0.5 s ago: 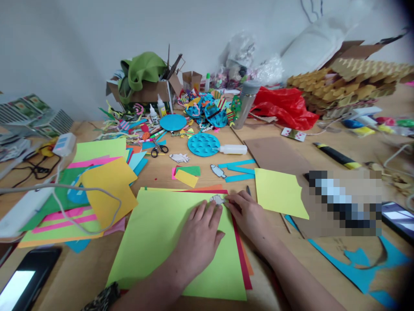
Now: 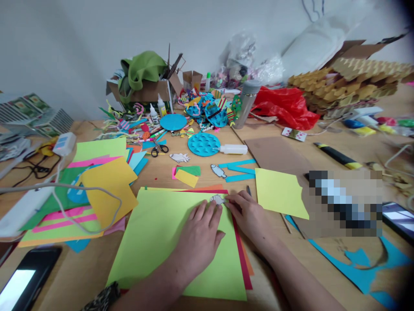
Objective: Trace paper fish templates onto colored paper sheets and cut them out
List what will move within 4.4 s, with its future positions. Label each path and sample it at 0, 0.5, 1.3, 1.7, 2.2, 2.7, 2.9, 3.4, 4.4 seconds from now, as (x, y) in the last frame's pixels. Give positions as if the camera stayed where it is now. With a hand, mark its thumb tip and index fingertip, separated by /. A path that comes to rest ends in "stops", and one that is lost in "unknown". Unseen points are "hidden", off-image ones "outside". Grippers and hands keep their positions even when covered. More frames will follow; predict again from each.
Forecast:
clear pen with black ends: (248, 190) (248, 190) (248, 190) (248, 190) (248, 190) (248, 190) (248, 190) (248, 190) (253, 209)
right hand: (229, 201)/(225, 199) (228, 201)/(224, 198) (228, 201)/(225, 198) (229, 201)/(224, 198) (228, 201)/(225, 198) (229, 201)/(226, 198) (230, 201)/(226, 198) (229, 202)/(224, 198) (248, 198)/(249, 192)

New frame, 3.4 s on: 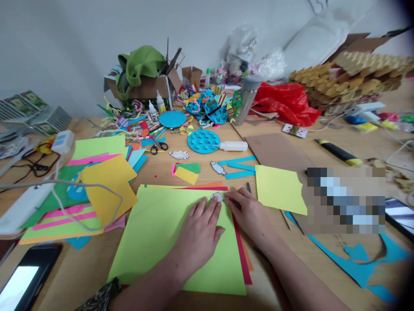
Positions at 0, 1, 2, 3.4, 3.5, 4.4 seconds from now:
clear pen with black ends: (249, 187) (253, 206) (256, 192) (304, 187) (302, 186) (246, 178)
left hand: (224, 228)/(221, 205) (224, 226)/(222, 204) (226, 225)/(222, 204) (226, 224)/(225, 204) (226, 224)/(225, 205) (232, 223)/(225, 204)
right hand: (229, 198)/(224, 195) (248, 195)/(249, 189) (245, 186)/(249, 182) (274, 174)/(267, 176) (271, 176)/(263, 178) (227, 176)/(230, 184)

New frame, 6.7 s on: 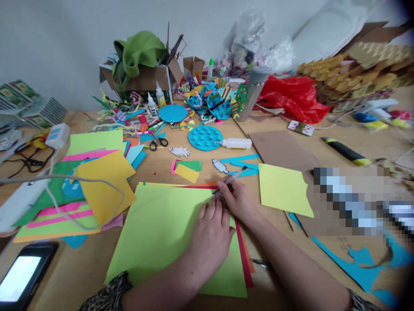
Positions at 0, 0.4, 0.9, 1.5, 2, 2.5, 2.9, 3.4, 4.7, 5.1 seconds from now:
right hand: (219, 182)/(220, 188) (221, 180)/(222, 187) (223, 178)/(224, 185) (220, 180)/(223, 186) (222, 180)/(224, 185) (223, 179)/(226, 184) (224, 179)/(226, 184) (225, 179)/(227, 184) stops

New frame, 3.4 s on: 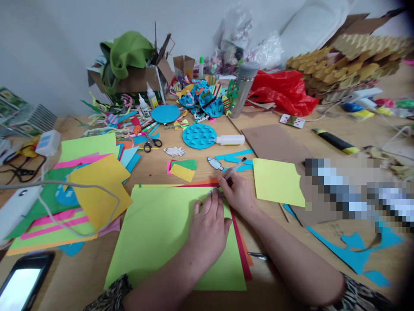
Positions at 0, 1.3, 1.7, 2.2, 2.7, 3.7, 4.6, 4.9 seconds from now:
clear pen with black ends: (229, 175) (232, 173) (232, 173) (233, 173) (233, 174) (235, 174) (245, 181) (248, 183)
right hand: (219, 176)/(222, 181) (220, 176)/(223, 181) (222, 176)/(224, 181) (222, 176)/(224, 182) (221, 177)/(225, 183) (224, 177)/(227, 183) (227, 182)/(235, 191) (228, 184)/(237, 188)

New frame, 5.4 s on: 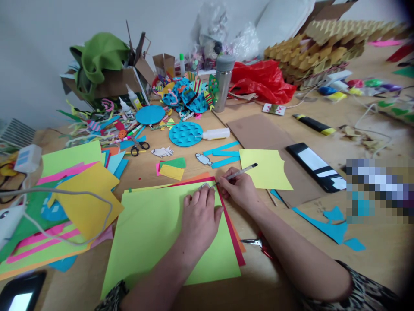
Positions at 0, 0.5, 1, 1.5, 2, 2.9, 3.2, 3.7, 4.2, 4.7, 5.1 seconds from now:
clear pen with black ends: (235, 175) (237, 175) (237, 175) (236, 176) (235, 178) (237, 177) (237, 175) (210, 167) (208, 170) stops
left hand: (220, 205)/(215, 190) (220, 206)/(214, 189) (220, 206)/(214, 189) (220, 206)/(215, 190) (220, 206)/(214, 190) (218, 206)/(213, 193) (218, 207)/(213, 194) (215, 210)/(213, 203) stops
right hand: (216, 176)/(225, 182) (217, 176)/(226, 181) (217, 176)/(226, 181) (216, 178)/(225, 183) (215, 181)/(223, 186) (216, 178)/(224, 182) (214, 177)/(218, 179) (197, 171)/(203, 178) (197, 175)/(202, 182) (197, 176)/(201, 183) (196, 178)/(202, 186)

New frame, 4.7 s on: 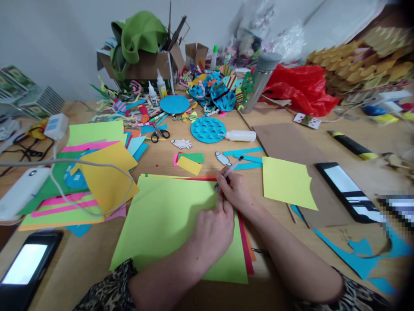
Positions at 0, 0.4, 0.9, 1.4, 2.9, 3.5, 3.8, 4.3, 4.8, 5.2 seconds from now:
clear pen with black ends: (229, 171) (228, 172) (227, 174) (227, 174) (227, 174) (226, 175) (232, 174) (267, 177) (266, 195) (252, 205)
left hand: (229, 213)/(225, 203) (229, 213)/(226, 203) (229, 214)/(226, 205) (229, 213)/(226, 205) (230, 214)/(225, 203) (230, 214)/(226, 206) (230, 214)/(225, 205) (229, 216)/(224, 203) (211, 201)/(223, 197) (213, 191)/(219, 186)
right hand: (217, 174)/(220, 182) (216, 176)/(221, 185) (215, 177)/(221, 187) (215, 177)/(220, 186) (215, 178)/(220, 187) (216, 180)/(221, 188) (220, 176)/(223, 186) (244, 173)/(245, 179) (246, 193)/(249, 197) (233, 202)/(235, 205)

